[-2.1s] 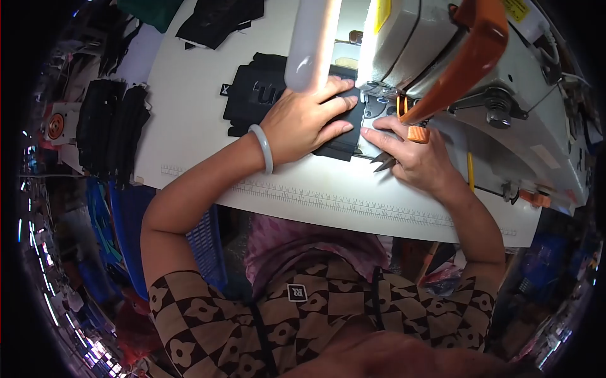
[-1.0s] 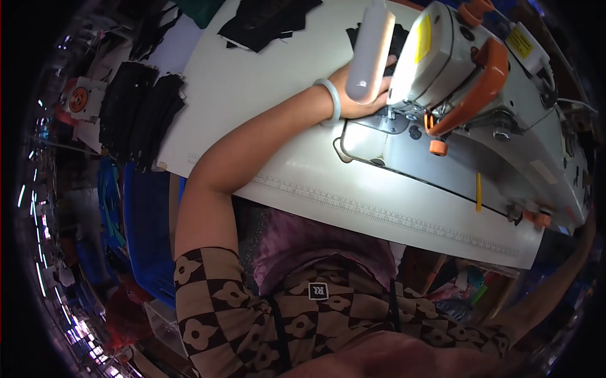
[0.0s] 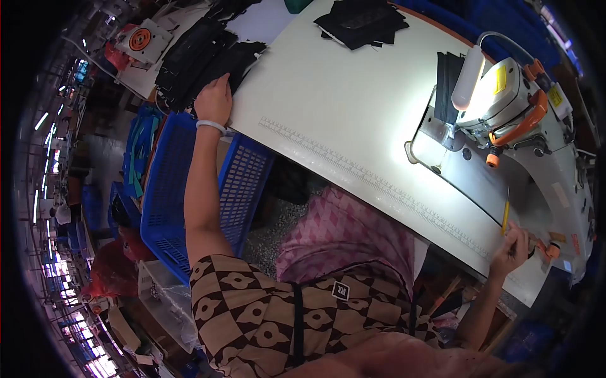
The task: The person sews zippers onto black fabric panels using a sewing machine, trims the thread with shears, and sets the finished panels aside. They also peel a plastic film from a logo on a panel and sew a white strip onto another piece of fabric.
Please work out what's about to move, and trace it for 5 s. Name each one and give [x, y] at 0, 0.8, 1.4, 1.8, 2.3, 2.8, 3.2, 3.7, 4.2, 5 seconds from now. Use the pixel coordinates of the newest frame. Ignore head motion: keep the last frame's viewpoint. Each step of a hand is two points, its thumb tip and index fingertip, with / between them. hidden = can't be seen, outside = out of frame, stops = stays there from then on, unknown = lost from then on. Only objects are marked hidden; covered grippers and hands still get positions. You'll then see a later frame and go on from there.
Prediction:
black zippered logo panel with gray lining: [227, 71] [232, 64] [195, 62] [224, 73] [294, 105] [271, 106] stops
metal thread snips: [516, 248] [475, 233] [383, 187] [285, 91] [393, 38] [285, 78] [293, 68] [290, 41] [263, 34] [286, 56]
clear plastic film strip: hidden hidden hidden [283, 91] [353, 35] [310, 106] [297, 98] [274, 84] [255, 71] [261, 79]
stack of black fabric panels: [225, 79] [253, 82] [239, 89] stops
left hand: [227, 86]/[224, 76] [224, 85]/[225, 83] [179, 94]/[184, 89] [210, 115]/[221, 116] [268, 125]/[268, 115] [274, 119]/[245, 90] [253, 109]/[262, 106] [226, 98]/[237, 93] [212, 84]/[214, 99] [236, 99]/[233, 79]
right hand: [513, 230]/[510, 222] [464, 210]/[459, 208] [361, 177]/[354, 171] [258, 93]/[269, 85] [359, 40]/[356, 40] [261, 106]/[264, 91] [265, 89]/[269, 70] [262, 59]/[269, 59] [253, 42]/[264, 44] [261, 73]/[260, 62]

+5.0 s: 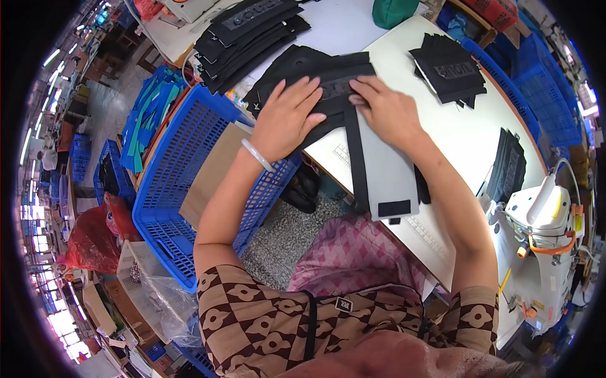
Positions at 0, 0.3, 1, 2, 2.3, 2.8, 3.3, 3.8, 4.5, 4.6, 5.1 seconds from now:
black zippered logo panel with gray lining: [386, 161] [386, 161] [408, 215] [428, 292] [419, 292] [438, 286] [443, 245] [443, 234] [440, 229] [443, 224] [452, 202]
metal thread snips: [395, 91] [401, 107] [448, 195] hidden hidden [476, 298] [474, 265] [482, 244] [484, 250] [485, 248] [489, 238]
clear plastic film strip: [333, 90] [334, 82] [309, 78] stops
left hand: [318, 115]/[325, 90] [317, 122]/[325, 92] [390, 242]/[409, 211] [421, 280]/[432, 271] [416, 285]/[426, 281] [456, 285]/[455, 273] [470, 240]/[483, 230] [470, 237]/[489, 227] [477, 235]/[486, 224] [480, 230]/[488, 219] [494, 203]/[493, 193]
right hand: [358, 95]/[359, 82] [386, 108]/[391, 87] [424, 205]/[441, 178] [440, 297]/[455, 289] [433, 297]/[442, 292] [464, 289]/[473, 280] [471, 257]/[480, 244] [492, 241]/[490, 226] [491, 246]/[489, 234] [491, 244]/[490, 233] [491, 244]/[494, 228]

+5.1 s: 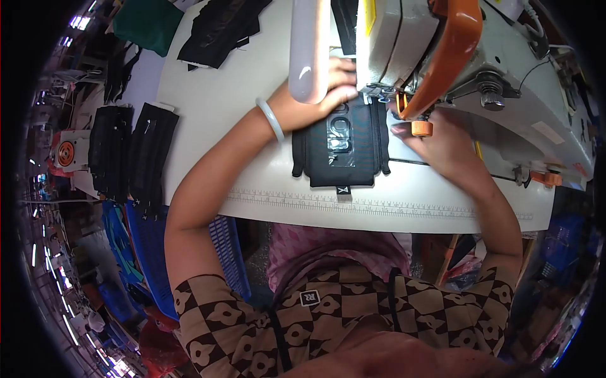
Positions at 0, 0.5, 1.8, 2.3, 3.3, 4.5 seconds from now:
black zippered logo panel: [345, 24] outside [216, 33] stops
black zippered logo panel with gray lining: [341, 123] [348, 124] [340, 119] [339, 100] [337, 52] [300, 123]
metal thread snips: [400, 131] hidden [395, 193] [394, 168] [395, 131] [396, 166]
left hand: [353, 92]/[348, 82] [361, 26]/[346, 11] [353, 190]/[358, 179] [352, 160]/[359, 152] [346, 109]/[353, 101] [347, 146]/[363, 135]
right hand: [410, 137]/[398, 114] [450, 63]/[430, 57] [395, 182]/[382, 174] [395, 154]/[381, 146] [392, 134]/[380, 103] [399, 151]/[381, 142]

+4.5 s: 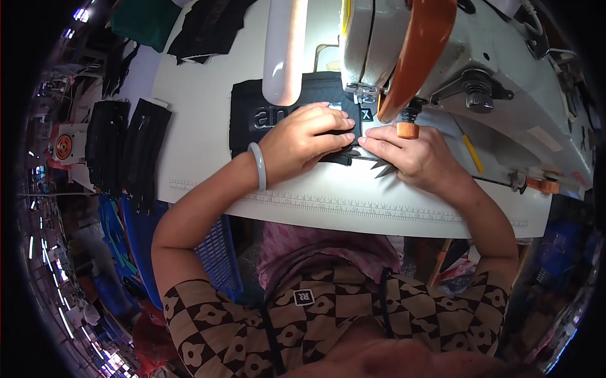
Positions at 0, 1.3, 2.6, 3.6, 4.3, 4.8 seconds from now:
black zippered logo panel with gray lining: [292, 121] [301, 149] [333, 107] [332, 55] [301, 119] [299, 75]
metal thread snips: [383, 167] [386, 147] [384, 183] [386, 136] [388, 146] [397, 167]
left hand: [334, 146]/[351, 135] [328, 122]/[339, 111] [342, 151]/[345, 108] [340, 92]/[347, 58] [345, 130]/[347, 106] [342, 95]/[346, 71]
right hand: [388, 152]/[369, 143] [401, 137]/[366, 118] [389, 165]/[369, 157] [396, 134]/[371, 100] [396, 136]/[369, 117] [402, 153]/[386, 141]

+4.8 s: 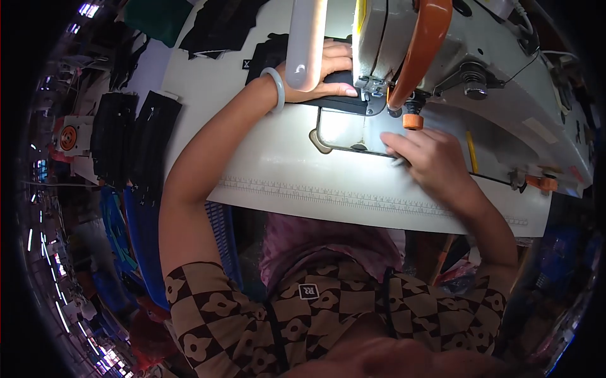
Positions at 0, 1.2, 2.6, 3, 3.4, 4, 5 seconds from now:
black zippered logo panel with gray lining: [308, 74] [341, 44] stops
black zippered logo panel with gray lining: [153, 144] [153, 144] [350, 216] [352, 229] [352, 232] [354, 237] [330, 178]
metal thread snips: [401, 161] [560, 215] [389, 239] hidden hidden hidden [375, 177]
clear plastic film strip: [151, 137] [151, 137] hidden hidden hidden hidden [328, 193]
left hand: [350, 92]/[354, 70] [207, 107]/[198, 86] [320, 234]/[317, 211] [330, 241]/[333, 233] [331, 246]/[335, 240] [333, 251]/[337, 244] [341, 157]/[346, 131]
right hand: [406, 147]/[391, 135] [563, 198]/[561, 183] [365, 230]/[370, 214] [365, 242]/[368, 239] [364, 248]/[365, 244] [365, 249]/[365, 243] [366, 168]/[364, 150]

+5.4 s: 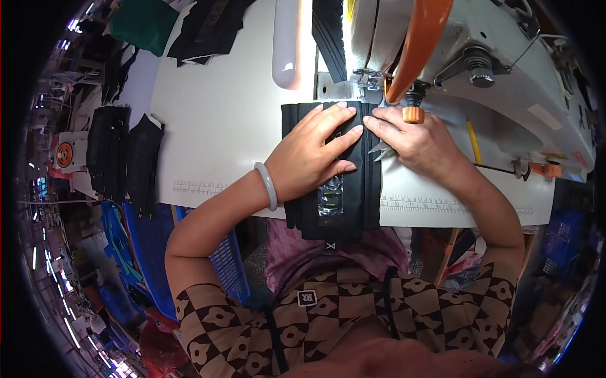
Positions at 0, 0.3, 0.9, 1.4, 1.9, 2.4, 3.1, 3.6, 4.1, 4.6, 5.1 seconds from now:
black zippered logo panel with gray lining: [329, 40] [329, 40] [329, 40] [329, 40] [355, 8] [317, 3] [212, 29] stops
black zippered logo panel with gray lining: [331, 170] [332, 164] [332, 159] [333, 119] [337, 113] [337, 113] [334, 112] [330, 95] [329, 52] [329, 49] [291, 116]
metal thread snips: [382, 150] [382, 144] [387, 155] [386, 134] hidden hidden [395, 183] [392, 168] [386, 130] [386, 128] [386, 135]
clear plastic film strip: [330, 191] [332, 186] [330, 180] [332, 132] [335, 118] [335, 118] [331, 106] [329, 91] [326, 48] [325, 45] [266, 109]
left hand: [349, 170]/[359, 132] [349, 161]/[358, 122] [351, 153]/[357, 120] [348, 106]/[345, 85] [341, 16]/[334, 2] outside [345, 185]/[359, 164] [343, 157]/[353, 143] [338, 109]/[348, 101] [338, 101]/[348, 93] [338, 126]/[348, 112]
right hand: [392, 134]/[372, 121] [396, 129]/[373, 114] [394, 140]/[371, 128] [403, 126]/[371, 107] [411, 97]/[419, 87] [419, 71]/[423, 60] [392, 168]/[379, 159] [392, 151]/[376, 143] [398, 131]/[373, 100] [399, 131]/[374, 95] [408, 125]/[367, 105]

